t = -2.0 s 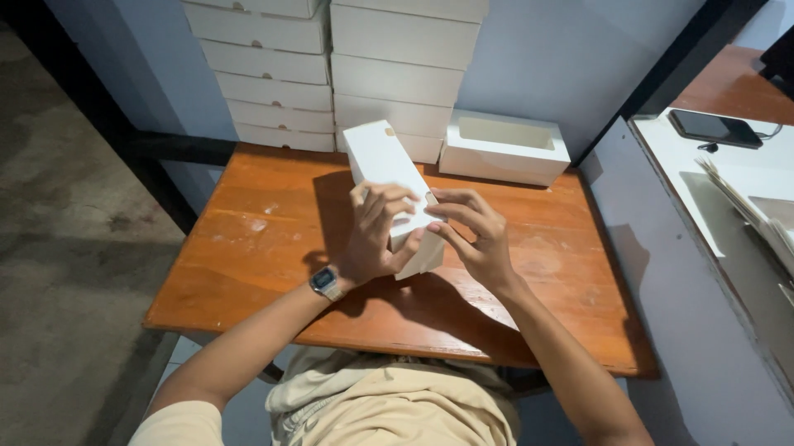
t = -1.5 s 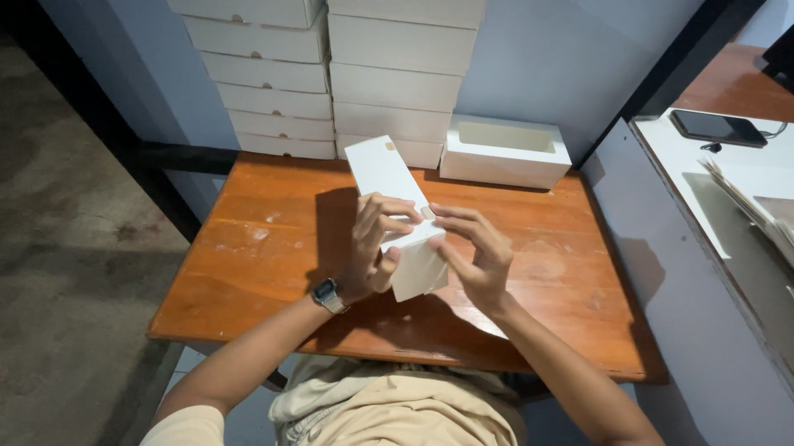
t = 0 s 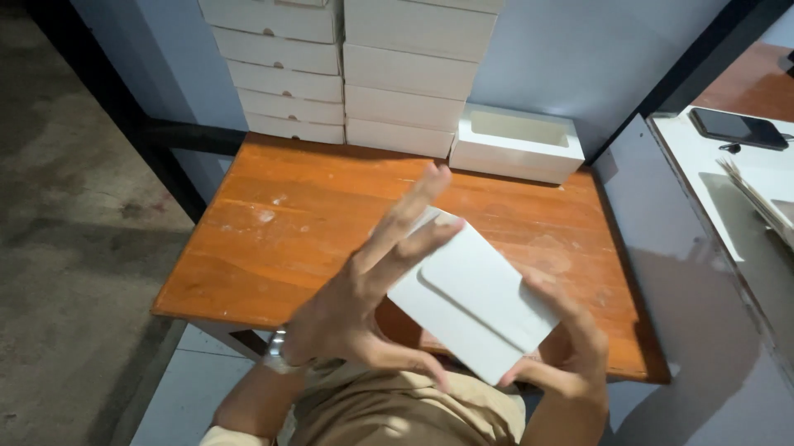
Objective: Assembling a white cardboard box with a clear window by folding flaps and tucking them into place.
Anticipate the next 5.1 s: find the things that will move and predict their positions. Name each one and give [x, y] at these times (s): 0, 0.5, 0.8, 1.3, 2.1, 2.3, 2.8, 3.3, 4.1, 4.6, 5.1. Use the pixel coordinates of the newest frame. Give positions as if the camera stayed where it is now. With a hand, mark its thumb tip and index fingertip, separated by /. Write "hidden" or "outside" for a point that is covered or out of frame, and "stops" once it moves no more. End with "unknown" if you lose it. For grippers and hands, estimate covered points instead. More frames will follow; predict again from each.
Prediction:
white cardboard box with clear window: [469, 292] [456, 269] [442, 249] [448, 238] [464, 261] [438, 292] [400, 258] [389, 262] [447, 285] [468, 278] [466, 285]
left hand: [448, 387]/[453, 223] [425, 300]/[415, 275] [421, 309]/[406, 289] [424, 307]/[417, 308] [413, 305]/[330, 206] [436, 359]/[427, 263] [494, 326]/[510, 313] [462, 315]/[483, 275] [456, 334]/[445, 277] [436, 343]/[402, 255] [444, 351]/[412, 277]
right hand: [503, 375]/[535, 280] [522, 326]/[517, 293] [483, 317]/[508, 266] [562, 294]/[536, 267] [485, 320]/[547, 260] [457, 380]/[494, 302] [525, 327]/[516, 299] [481, 352]/[511, 262] [465, 353]/[554, 279] [562, 337]/[548, 290] [536, 338]/[554, 282]

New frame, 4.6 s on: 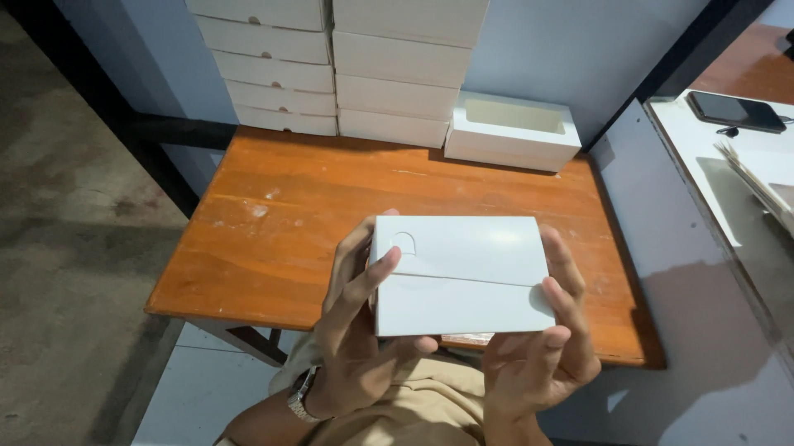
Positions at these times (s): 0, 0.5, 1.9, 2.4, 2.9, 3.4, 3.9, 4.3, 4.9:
white cardboard box with clear window: [462, 275] [460, 282] [441, 302] [415, 270] [395, 246] [423, 249] [422, 252] [420, 256] [458, 279]
left hand: [430, 343]/[393, 253] [438, 351]/[403, 276] [374, 395]/[355, 306] [456, 437]/[473, 419] [488, 384]/[498, 371] [467, 321]/[484, 307] [488, 355]/[487, 308] [500, 387]/[473, 286] [455, 413]/[425, 245]
right hand: [559, 334]/[544, 286] [532, 334]/[551, 276] [522, 366]/[525, 323] [562, 327]/[555, 308] [541, 321]/[538, 252] [503, 326]/[562, 236] [510, 306]/[534, 241] [475, 332]/[548, 234] [532, 307]/[571, 256]

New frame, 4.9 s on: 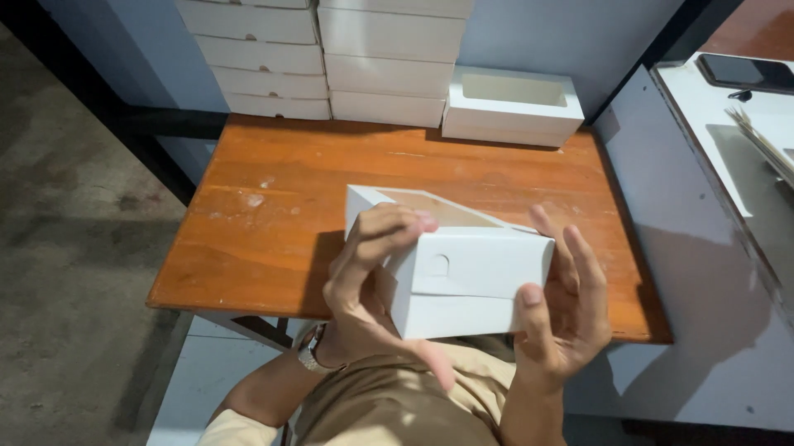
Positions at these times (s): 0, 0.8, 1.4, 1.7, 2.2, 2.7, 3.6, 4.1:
white cardboard box with clear window: [453, 260] [516, 265] [505, 269] [504, 265] [458, 255] [430, 215] [448, 247] [385, 178]
left hand: [452, 397]/[416, 227] [463, 355]/[433, 205] [474, 334]/[418, 218] [476, 336]/[418, 217] [403, 278]/[368, 183] [334, 218]/[331, 130] [442, 283]/[456, 237] [363, 224]/[374, 195]
right hand: [531, 286]/[572, 232] [589, 330]/[609, 254] [617, 303]/[594, 246] [561, 318]/[593, 243] [485, 295]/[561, 251] [480, 295]/[471, 254] [445, 353]/[485, 254] [451, 322]/[453, 310]

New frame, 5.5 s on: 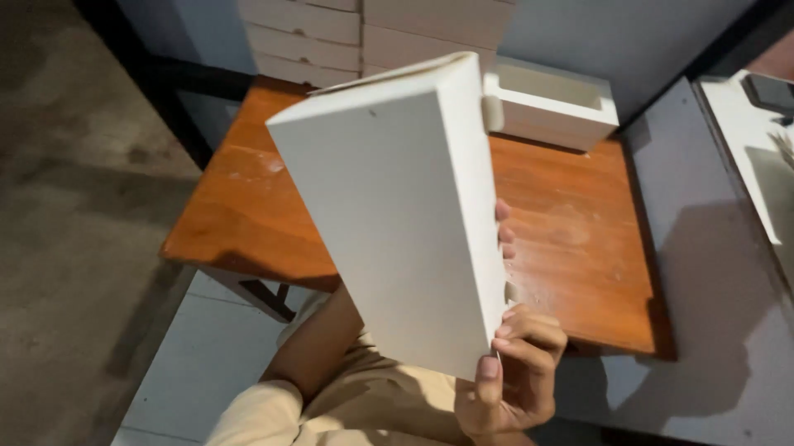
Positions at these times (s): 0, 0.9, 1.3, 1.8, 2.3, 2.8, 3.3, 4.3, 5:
white cardboard box with clear window: [403, 211] [485, 268] [506, 288] [451, 337] [463, 329] [474, 292] [446, 211] [464, 224] [407, 252]
left hand: [371, 254]/[406, 218] [447, 324]/[469, 204] [425, 300]/[482, 226] [410, 306]/[473, 258] [427, 269]/[411, 293] [440, 253]/[445, 274] [397, 222]/[383, 176] [396, 197]/[448, 211] [360, 233]/[401, 240]
right hand: [494, 360]/[495, 341] [509, 319]/[600, 241] [610, 299]/[625, 224] [588, 301]/[572, 262] [650, 321]/[615, 304] [596, 232]/[593, 214] [508, 261]/[527, 232] [476, 377]/[514, 337] [484, 364]/[479, 331]

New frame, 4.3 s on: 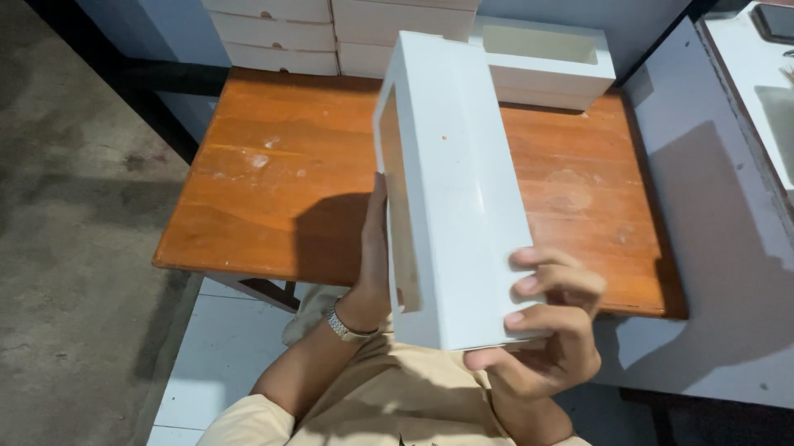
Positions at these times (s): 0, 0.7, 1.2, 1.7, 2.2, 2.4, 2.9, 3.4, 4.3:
white cardboard box with clear window: [457, 198] [403, 232] [461, 299] [482, 265] [488, 268] [476, 290] [476, 313] [483, 279] [467, 260]
left hand: [385, 174]/[443, 185] [357, 214]/[400, 219] [383, 251]/[431, 263] [403, 259]/[442, 236] [434, 318]/[420, 207] [418, 362]/[435, 218] [423, 323]/[476, 234] [433, 328]/[453, 226] [417, 322]/[428, 219]
right hand: [472, 362]/[514, 317] [484, 346]/[478, 311] [567, 306]/[582, 309] [571, 289]/[612, 219] [600, 292]/[602, 260] [597, 259]/[583, 230] [634, 275]/[615, 241] [601, 251]/[589, 212] [558, 251]/[589, 197]

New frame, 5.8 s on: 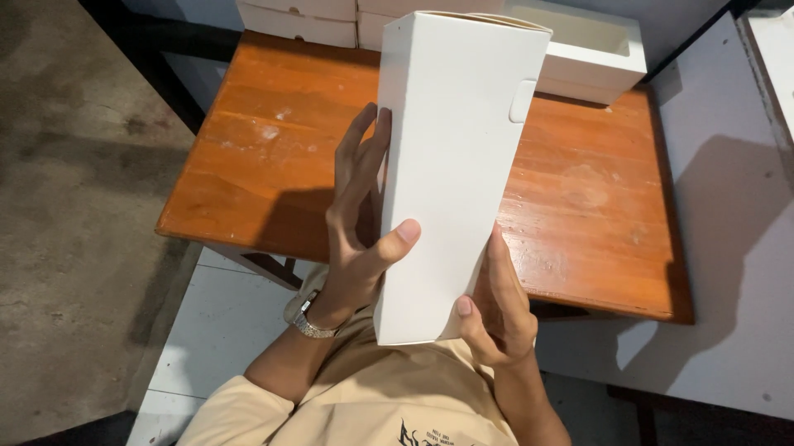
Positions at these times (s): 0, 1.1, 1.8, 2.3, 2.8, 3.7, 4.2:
white cardboard box with clear window: [449, 173] [448, 169] [501, 249] [466, 234] [408, 165] [413, 172] [434, 248]
left hand: [417, 222]/[386, 121] [418, 223]/[375, 123] [459, 301]/[458, 206] [457, 282]/[438, 188] [377, 198]/[348, 137] [329, 199]/[353, 194] [267, 281]/[323, 192]
right hand: [469, 295]/[502, 242] [485, 297]/[503, 230] [590, 213]/[595, 149] [480, 212]/[563, 134] [394, 359]/[390, 288] [442, 393]/[449, 307] [591, 295]/[557, 228]

